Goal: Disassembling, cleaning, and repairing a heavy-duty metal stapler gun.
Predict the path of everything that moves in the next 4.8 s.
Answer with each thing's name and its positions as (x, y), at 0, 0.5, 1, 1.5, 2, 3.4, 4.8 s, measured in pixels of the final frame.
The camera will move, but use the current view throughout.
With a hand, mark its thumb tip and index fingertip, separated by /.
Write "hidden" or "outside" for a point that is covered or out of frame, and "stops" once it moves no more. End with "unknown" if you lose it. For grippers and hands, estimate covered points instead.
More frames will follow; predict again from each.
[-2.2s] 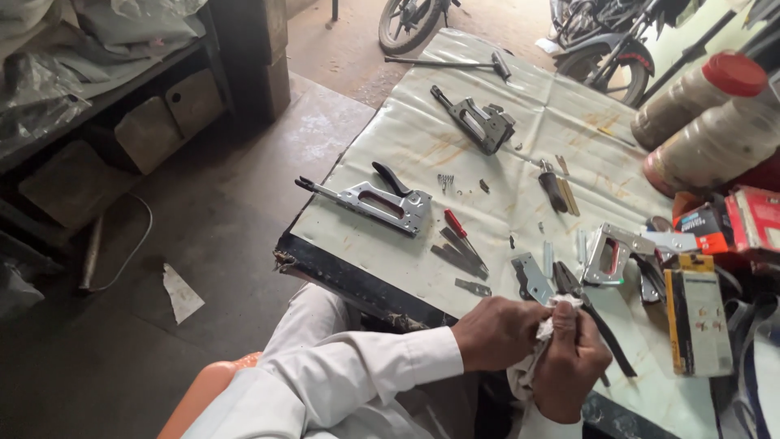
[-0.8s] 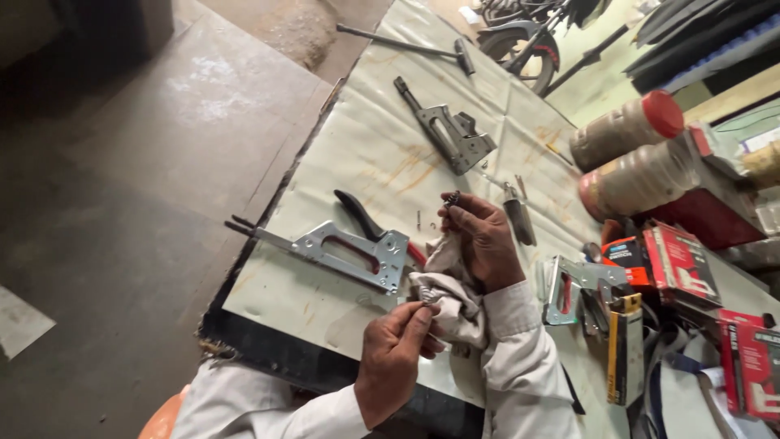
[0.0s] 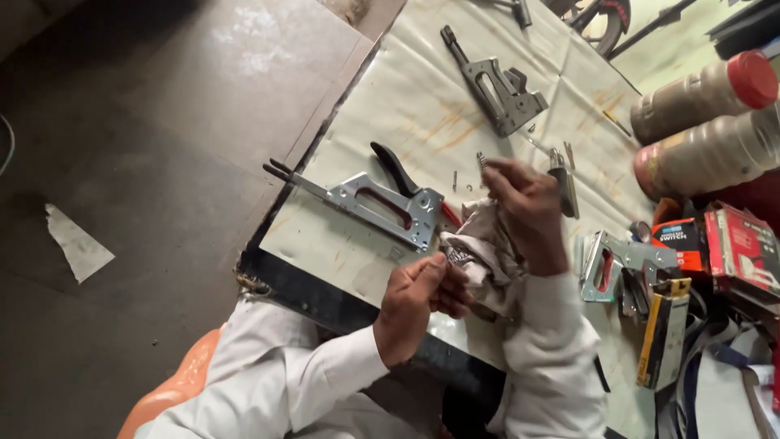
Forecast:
silver stapler gun with black and red lever: (388, 209) (388, 209) (388, 209) (388, 209) (417, 193) (431, 245) (455, 260)
stained white rag: (484, 250) (484, 302) (506, 307) (573, 323) stops
small dark coil spring: (481, 161) (494, 130) stops
small steel coil spring: (456, 256) (472, 260) (496, 262) (519, 264) (541, 266) (576, 298) hidden
left hand: (436, 256)/(462, 281) (465, 290)/(463, 271) (472, 286)/(476, 273) (469, 219)/(469, 212) (415, 194)/(414, 176) (408, 253)/(425, 219) (421, 261)/(454, 234)
right hand: (487, 178)/(485, 163) (514, 240)/(492, 235) (525, 272)/(511, 256) (620, 288)/(630, 280) (547, 277)/(548, 255) (566, 304)/(596, 306) (528, 273)/(530, 233)

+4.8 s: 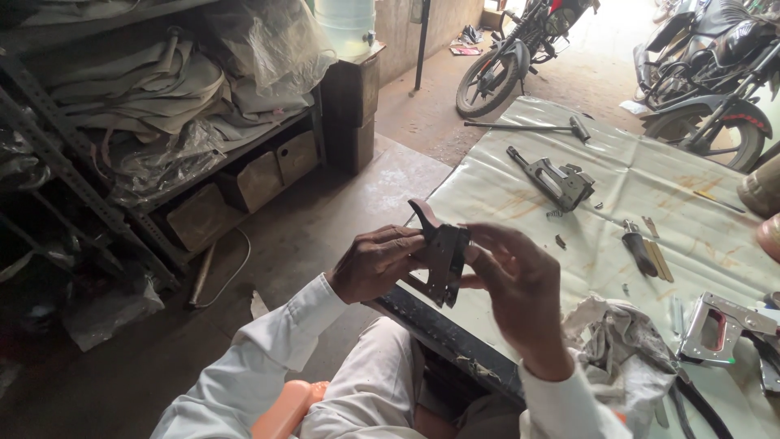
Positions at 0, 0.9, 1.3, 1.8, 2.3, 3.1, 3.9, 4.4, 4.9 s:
silver stapler gun with black and red lever: (439, 260) (445, 266) (441, 269) (446, 270) (443, 266) (410, 258) (379, 293) (388, 291) (390, 291)
left hand: (423, 268)/(430, 238) (425, 275)/(430, 248) (425, 276)/(434, 248) (428, 280)/(434, 249) (428, 275)/(434, 241) (393, 272)/(403, 233) (362, 308)/(367, 280) (366, 305)/(372, 280) (364, 305)/(374, 278)
right hand: (469, 251)/(469, 227) (468, 271)/(478, 244) (474, 262)/(473, 247) (475, 256)/(485, 237) (450, 285)/(462, 234) (513, 286)/(523, 285) (401, 287)/(398, 271) (413, 283)/(407, 265) (410, 288)/(410, 267)

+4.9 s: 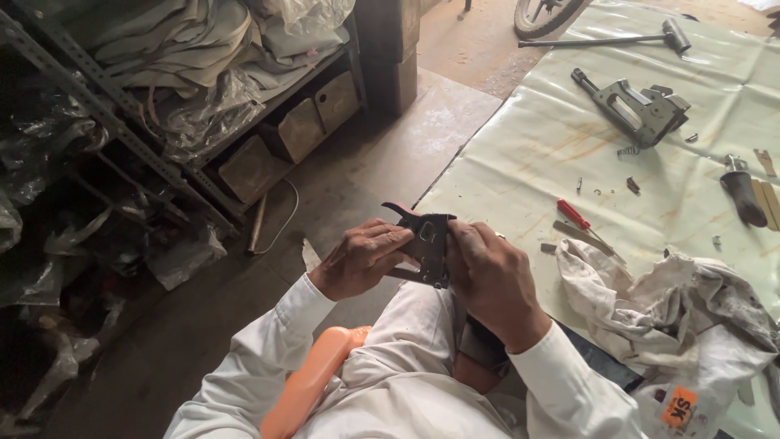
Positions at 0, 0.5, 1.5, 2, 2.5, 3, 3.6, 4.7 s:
silver stapler gun with black and red lever: (427, 249) (441, 244) (470, 254) (482, 265) (482, 271) (481, 268) (464, 256) (457, 232)
small steel coil spring: hidden hidden hidden (522, 265) (517, 268) (513, 272) (541, 261) (497, 213)
left hand: (401, 261)/(411, 233) (420, 254)/(427, 230) (446, 252)/(454, 237) (453, 259)/(469, 239) (465, 273)/(479, 249) (504, 245)/(458, 253) (467, 215)/(437, 245) (450, 183)/(472, 215)
right hand: (448, 246)/(448, 222) (470, 253)/(479, 239) (505, 259)/(510, 243) (518, 276)/(516, 261) (505, 282)/(501, 267) (503, 287)/(503, 269) (546, 267)/(546, 259) (498, 233)/(504, 216)

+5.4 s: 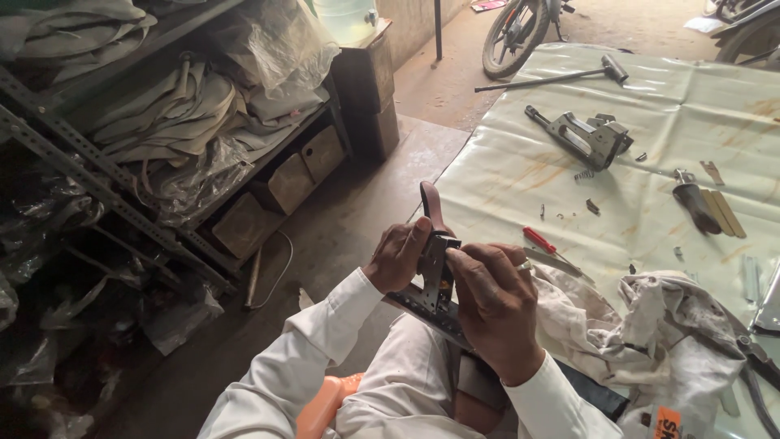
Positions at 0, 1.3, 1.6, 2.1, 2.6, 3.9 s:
left hand: (423, 220)/(447, 242) (426, 225)/(436, 246) (409, 212)/(435, 236) (403, 215)/(376, 182) (410, 273)/(408, 210) (416, 242)/(426, 203)
right hand: (458, 268)/(451, 248) (456, 251)/(454, 236) (453, 289)/(460, 257) (427, 290)/(438, 278) (433, 291)/(445, 278) (434, 292)/(450, 269)

